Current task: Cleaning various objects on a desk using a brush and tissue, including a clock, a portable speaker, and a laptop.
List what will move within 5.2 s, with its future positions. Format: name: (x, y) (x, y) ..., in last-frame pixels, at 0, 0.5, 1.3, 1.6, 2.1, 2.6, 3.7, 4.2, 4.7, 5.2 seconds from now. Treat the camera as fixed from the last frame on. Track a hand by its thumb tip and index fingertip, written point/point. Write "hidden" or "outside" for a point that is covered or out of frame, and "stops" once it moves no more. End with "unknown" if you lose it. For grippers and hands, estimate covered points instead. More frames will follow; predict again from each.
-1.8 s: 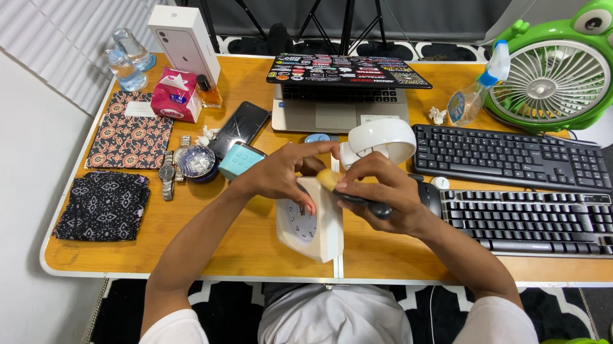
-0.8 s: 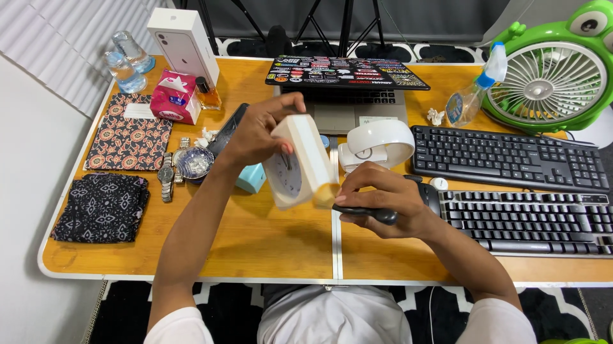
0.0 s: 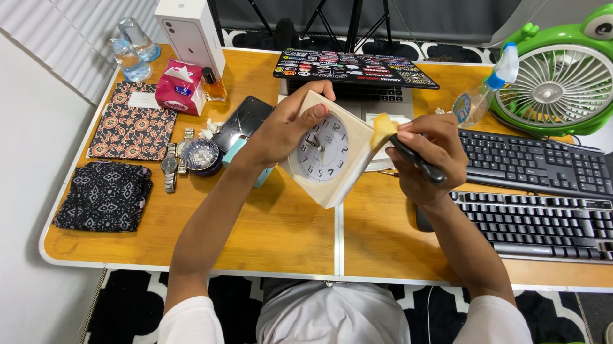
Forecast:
cream square analog clock: (327, 150) (320, 143) (334, 150) (330, 139) (339, 149) (330, 193) (332, 175) (330, 179) (325, 183) (326, 183)
black-handled brush with yellow bristles: (407, 151) (360, 204) (398, 181) (380, 177) (341, 178) (381, 180) (459, 136) (353, 190) (344, 190) (357, 169)
white ring-shaped lamp with small clock: (383, 142) (383, 142) (383, 142) (383, 142) (383, 142) (383, 142) (403, 134) stops
left hand: (325, 107)/(332, 104) (301, 89)/(314, 91) (327, 111)/(331, 103) (317, 100)/(321, 92) (335, 126)/(335, 110) (320, 170)/(333, 158) (314, 160)/(320, 149) stops
right hand: (377, 153)/(393, 139) (344, 203)/(348, 188) (373, 177)/(388, 168) (357, 179)/(367, 167) (337, 178)/(336, 161) (377, 182)/(377, 175) (428, 144)/(451, 144) (342, 197)/(345, 183) (337, 204)/(332, 186) (351, 180)/(352, 161)

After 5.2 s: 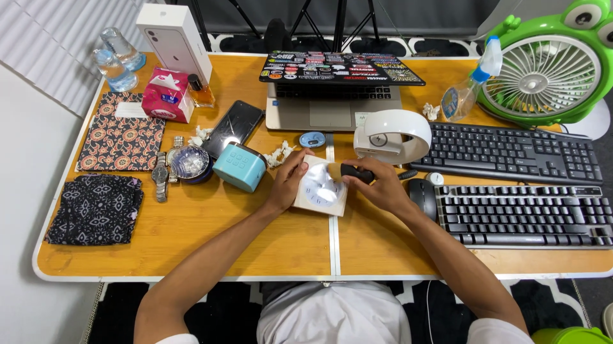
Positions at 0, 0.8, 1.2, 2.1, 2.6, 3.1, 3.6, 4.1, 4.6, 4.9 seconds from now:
black-handled brush with yellow bristles: (351, 172) (330, 203) (343, 180) (326, 214) (329, 188) (344, 175) (338, 180) (337, 180) (329, 194) (347, 181)
right hand: (345, 183)/(345, 164) (333, 210)/(325, 195) (338, 192)/(335, 175) (327, 223)/(321, 212) (328, 198)/(324, 182) (339, 188)/(337, 175) (334, 191)/(331, 176) (335, 191)/(332, 178) (331, 200)/(325, 185) (343, 190)/(343, 181)

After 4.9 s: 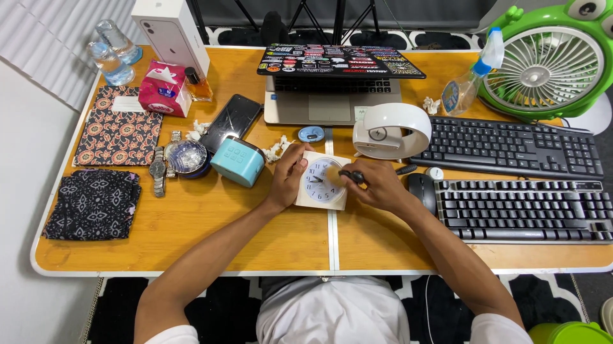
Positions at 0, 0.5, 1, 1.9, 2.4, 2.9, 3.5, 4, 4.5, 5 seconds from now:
black-handled brush with yellow bristles: (345, 175) (336, 193) (318, 203) (332, 195) (322, 202) (323, 203) (335, 195) (333, 197) (332, 204) (327, 201)
right hand: (341, 184)/(341, 175) (334, 202)/(333, 193) (317, 212)/(313, 197) (333, 202)/(329, 193) (323, 208)/(317, 195) (323, 208)/(318, 196) (335, 201)/(330, 191) (335, 202)/(329, 193) (333, 210)/(328, 201) (326, 210)/(322, 199)

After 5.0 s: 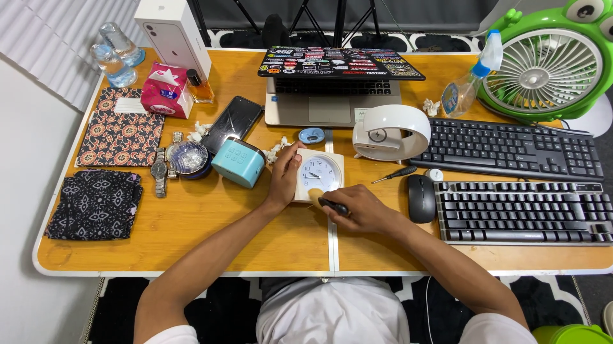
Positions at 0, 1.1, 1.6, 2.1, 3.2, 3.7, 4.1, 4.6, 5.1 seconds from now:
cream square analog clock: (318, 177) (328, 195) (326, 192) (326, 188) (316, 176) (314, 176) (315, 178) (317, 176) (330, 169)
black-handled brush with yellow bristles: (328, 203) (344, 180) (349, 171) (339, 177) (341, 191) (339, 193) (343, 173) (315, 203) (341, 176)
left hand: (299, 156)/(306, 150) (313, 176)/(321, 163) (312, 177)/(317, 161) (310, 176)/(313, 157) (297, 158)/(301, 149) (296, 155)/(303, 149) (299, 155)/(305, 149) (297, 156)/(303, 150) (312, 162)/(309, 144)
right hand: (326, 212)/(323, 200) (337, 191)/(338, 179) (344, 175)/(347, 165) (333, 182)/(335, 170) (340, 197)/(339, 191) (339, 201)/(334, 191) (341, 184)/(339, 175) (310, 211)/(312, 203) (335, 179)/(339, 176)

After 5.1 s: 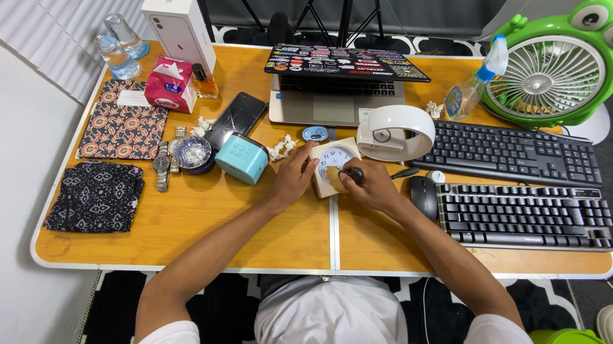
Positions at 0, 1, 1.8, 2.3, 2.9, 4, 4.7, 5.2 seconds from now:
black-handled brush with yellow bristles: (346, 174) (352, 157) (298, 189) (308, 176) (317, 159) (308, 178) (302, 193) (297, 200)
turquoise portable speaker: (242, 158) (266, 158) (292, 177) (289, 176) (294, 176) stops
left hand: (317, 159)/(314, 141) (268, 184)/(256, 128) (298, 193)/(289, 158) (298, 195)/(286, 156) (298, 192)/(288, 157) (297, 194)/(286, 157) (295, 194)/(287, 158) (299, 195)/(293, 164)
right hand: (340, 177)/(344, 175) (349, 157)/(348, 152) (298, 196)/(295, 182) (304, 182)/(306, 174) (311, 167)/(311, 158) (303, 185)/(303, 171) (297, 197)/(297, 184) (297, 202)/(290, 190)

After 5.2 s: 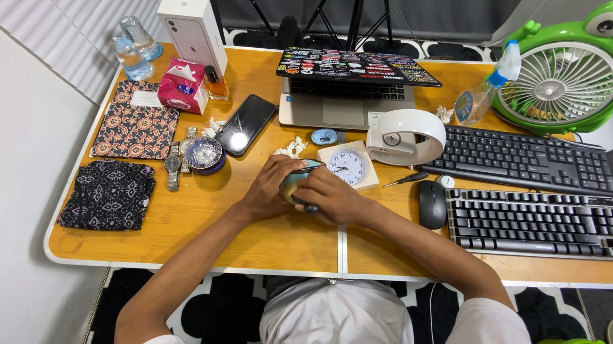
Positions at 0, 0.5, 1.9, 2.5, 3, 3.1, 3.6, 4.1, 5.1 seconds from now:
black-handled brush with yellow bristles: (304, 202) (306, 198) (324, 162) (314, 185) (311, 180) (304, 196) (301, 213) (301, 216) (302, 210)
right hand: (304, 204)/(297, 191) (301, 202)/(299, 189) (319, 174)/(317, 163) (310, 194)/(308, 182) (306, 191)/(306, 177) (301, 201)/(300, 188) (299, 214)/(297, 202) (299, 217)/(297, 206) (300, 212)/(298, 200)

